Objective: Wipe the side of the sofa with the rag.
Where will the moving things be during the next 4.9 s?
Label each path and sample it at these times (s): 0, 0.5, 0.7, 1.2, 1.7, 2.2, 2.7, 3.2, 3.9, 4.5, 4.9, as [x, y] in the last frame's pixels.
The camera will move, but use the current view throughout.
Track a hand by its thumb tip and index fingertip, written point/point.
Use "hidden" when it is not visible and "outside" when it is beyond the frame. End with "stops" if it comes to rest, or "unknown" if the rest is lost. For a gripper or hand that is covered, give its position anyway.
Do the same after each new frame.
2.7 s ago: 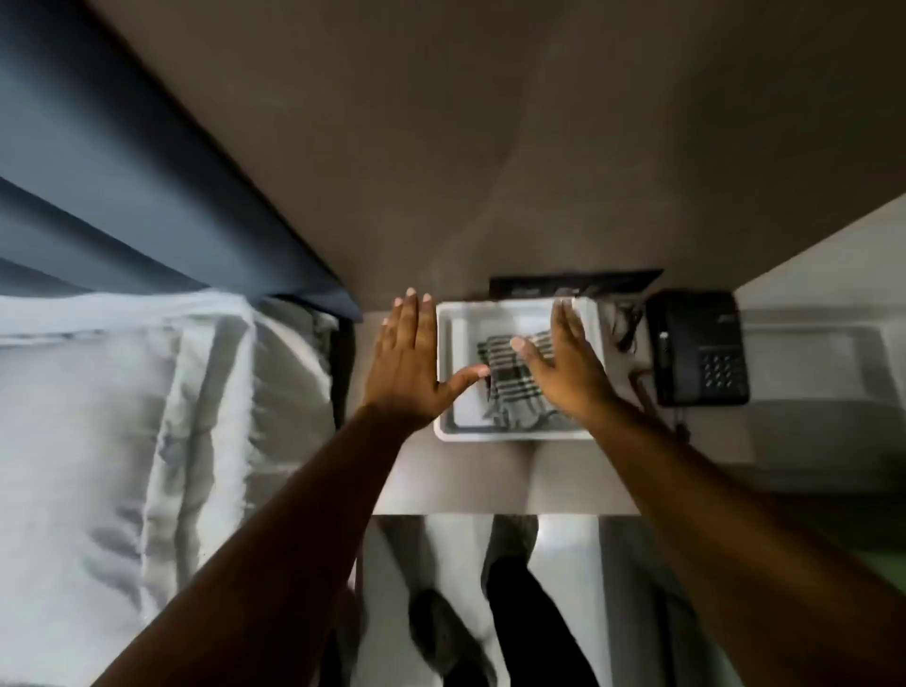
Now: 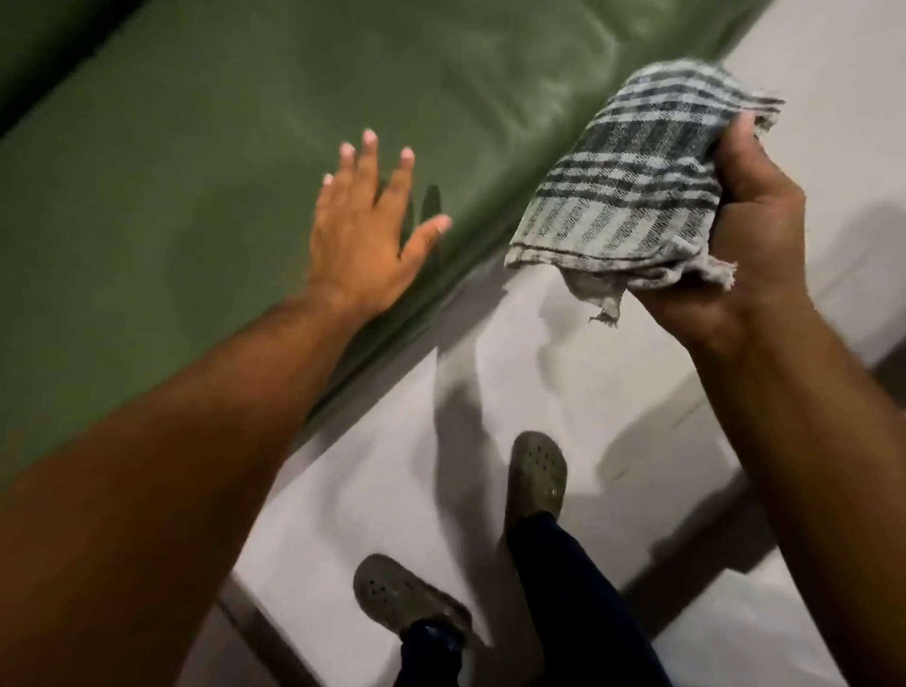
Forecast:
checkered rag: [640, 181] [649, 303] [657, 278] [696, 189] [677, 151] [650, 108] [687, 67] [666, 91] [675, 80] [657, 114] [685, 75]
left hand: [440, 216]/[399, 150] [539, 212]/[533, 117] [538, 203]/[534, 116] [650, 91]/outside [721, 11]/outside [732, 6]/outside [726, 21]/outside [720, 21]/outside [718, 21]/outside stops
right hand: [724, 126]/[625, 129] [706, 275]/[661, 273] [720, 246]/[672, 244] [761, 152]/[717, 155] [704, 126]/[676, 131] [649, 110]/[655, 109] [700, 64]/[712, 57] [684, 72]/[687, 75] [703, 63]/[700, 75] [653, 94]/[674, 85] [686, 59]/[697, 45]

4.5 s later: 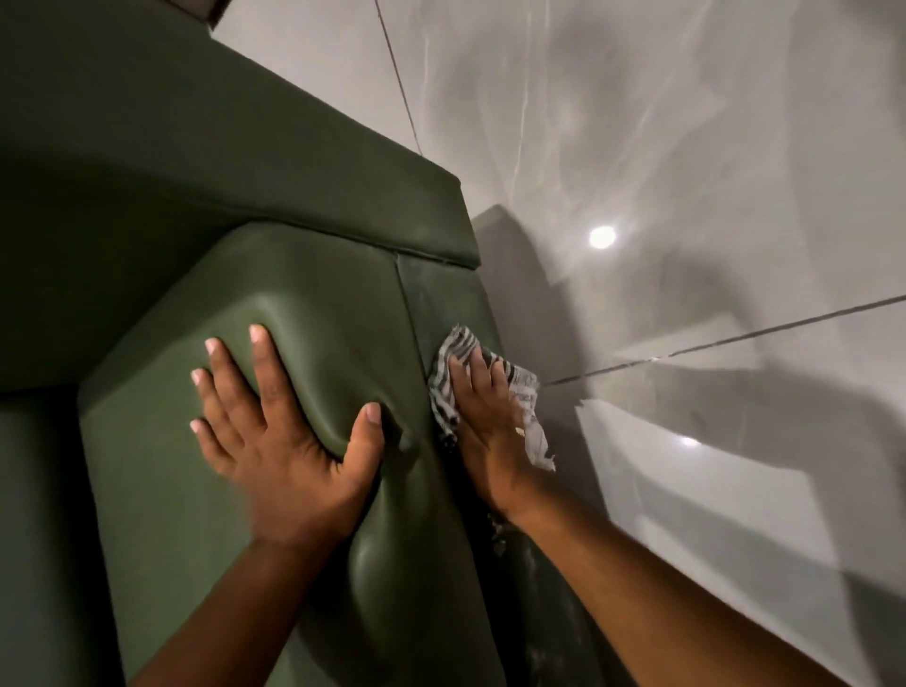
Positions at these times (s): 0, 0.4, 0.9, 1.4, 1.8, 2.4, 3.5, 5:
checkered rag: [481, 391] [453, 310] [449, 300] [486, 428] [474, 369] [549, 616] [526, 597] [477, 429]
left hand: [370, 404]/[250, 329] [370, 401]/[250, 329] [369, 401]/[248, 330] [361, 424]/[247, 343] [419, 645]/[298, 558] [431, 629]/[302, 568] [434, 619]/[305, 570] [435, 611]/[316, 551]
right hand: [450, 406]/[455, 354] [428, 332]/[423, 292] [420, 313]/[416, 281] [464, 460]/[449, 409] [437, 376]/[467, 341] [516, 646]/[555, 554] [509, 627]/[512, 556] [451, 459]/[457, 399]

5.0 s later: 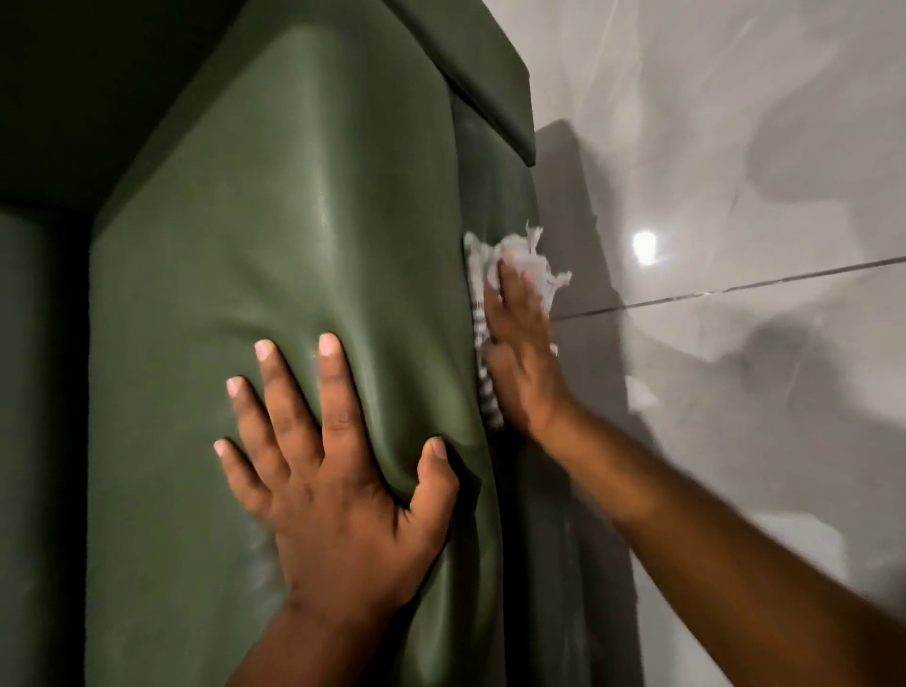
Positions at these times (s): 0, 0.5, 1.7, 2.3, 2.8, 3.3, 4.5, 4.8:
checkered rag: [510, 295] [537, 256] [567, 655] outside [529, 503] [536, 608] [525, 435] [509, 269]
left hand: [436, 438]/[317, 335] [435, 438]/[316, 340] outside/[379, 666] outside outside outside [455, 444]/[382, 307] [454, 436]/[383, 309]
right hand: [477, 315]/[491, 265] [533, 227]/[523, 231] [550, 684]/[572, 609] outside [504, 539]/[517, 467] [510, 659]/[509, 576] [502, 484]/[508, 409] [468, 296]/[480, 244]

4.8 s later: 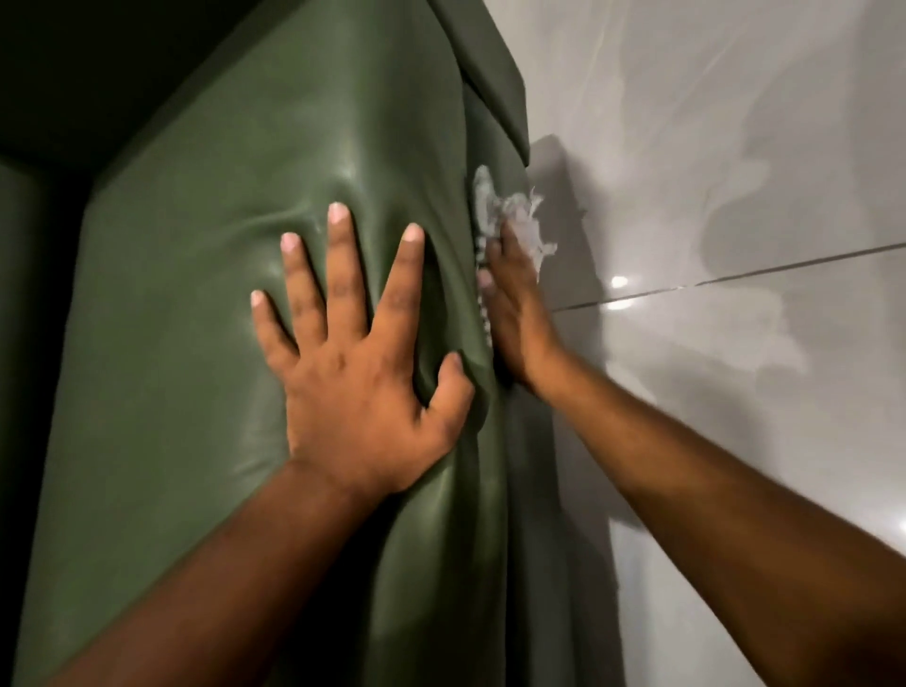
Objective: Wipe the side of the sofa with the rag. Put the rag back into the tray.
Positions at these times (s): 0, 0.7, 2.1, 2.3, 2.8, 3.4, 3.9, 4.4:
checkered rag: [507, 234] [505, 219] outside hidden hidden hidden hidden hidden
left hand: [459, 357]/[399, 232] [451, 347]/[395, 243] outside unknown
right hand: [469, 254]/[480, 213] [462, 243]/[476, 215] outside unknown

